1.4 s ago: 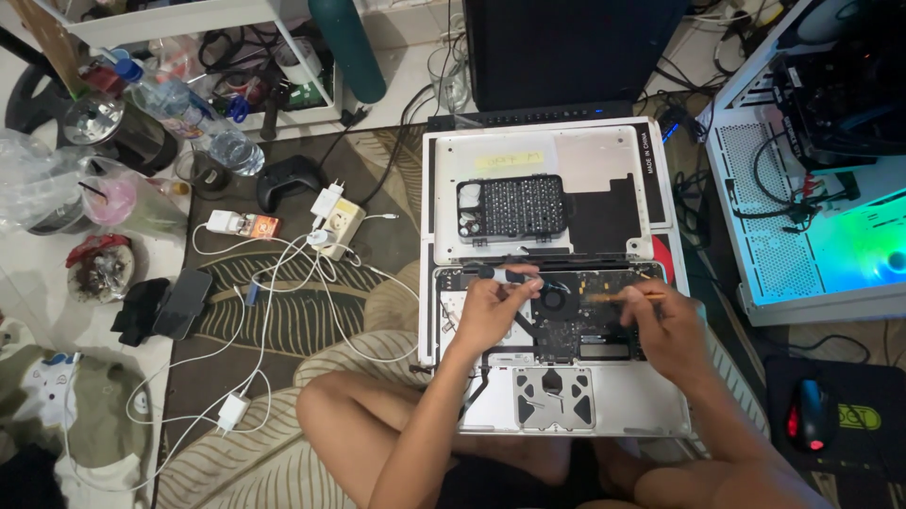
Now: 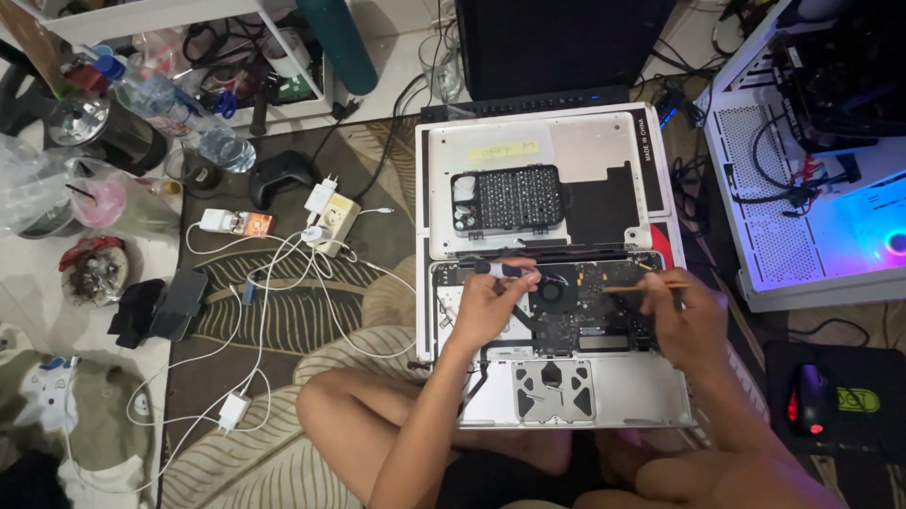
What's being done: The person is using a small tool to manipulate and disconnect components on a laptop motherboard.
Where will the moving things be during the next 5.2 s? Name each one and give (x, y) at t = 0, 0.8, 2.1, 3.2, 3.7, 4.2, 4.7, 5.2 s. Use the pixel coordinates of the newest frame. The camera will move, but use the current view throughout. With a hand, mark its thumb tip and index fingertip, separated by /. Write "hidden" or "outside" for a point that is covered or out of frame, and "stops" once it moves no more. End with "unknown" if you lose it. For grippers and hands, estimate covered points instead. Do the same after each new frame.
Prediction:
small orange-handled brush: (640, 287) (675, 277) (615, 304) (615, 323) (614, 326) (605, 332) stops
right hand: (651, 277)/(641, 289) (676, 272)/(676, 278) (614, 307)/(612, 318) (615, 317)/(618, 335) (611, 318)/(616, 344) (603, 321)/(610, 348) (602, 321)/(604, 340) (600, 324)/(603, 341)

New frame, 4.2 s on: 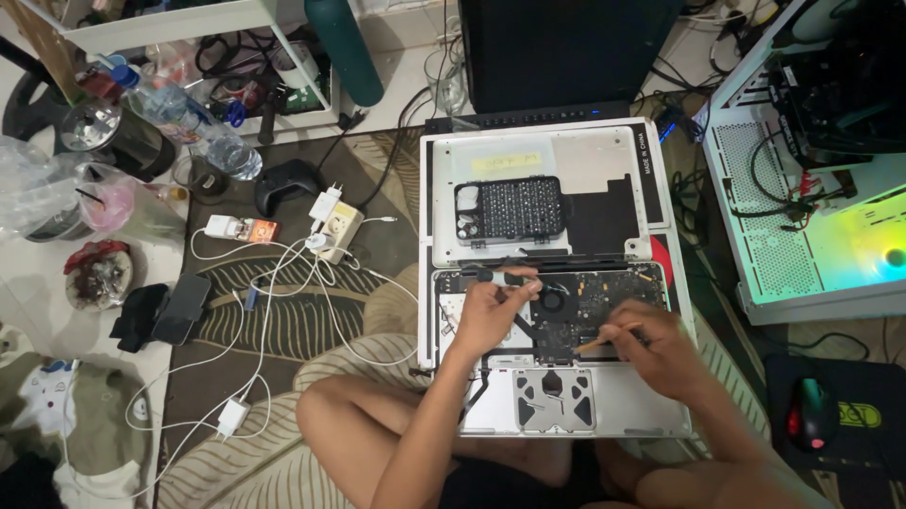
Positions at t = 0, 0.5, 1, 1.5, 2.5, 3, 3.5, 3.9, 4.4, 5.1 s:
right hand: (604, 328)/(611, 355) (603, 328)/(605, 347) (602, 331)/(604, 348) (600, 328)/(602, 349) (603, 328)/(602, 345) (601, 328)/(599, 344) (601, 327)/(593, 336) stops

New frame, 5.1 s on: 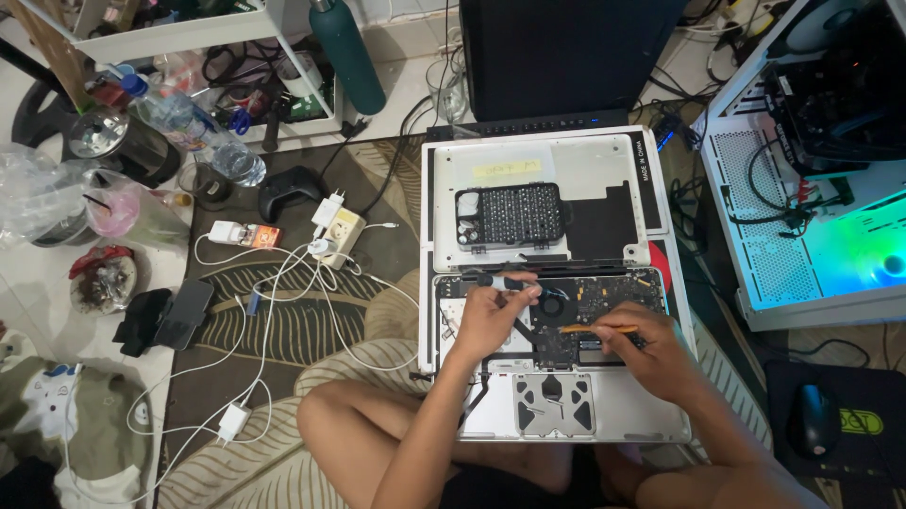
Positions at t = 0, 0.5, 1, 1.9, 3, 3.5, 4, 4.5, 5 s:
right hand: (600, 330)/(591, 335) (601, 328)/(594, 328) (600, 328)/(592, 330) (600, 328)/(591, 332) (601, 329)/(604, 349) stops

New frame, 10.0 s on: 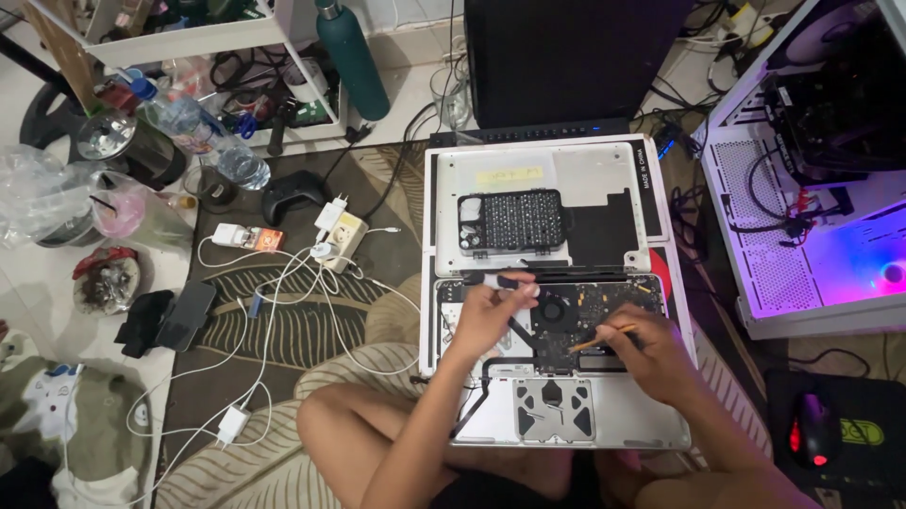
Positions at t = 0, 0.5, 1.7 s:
small orange-handled brush: (602, 338) (589, 337) (571, 350)
right hand: (602, 329)/(604, 347) (588, 326)/(594, 347) (574, 353)/(575, 365)

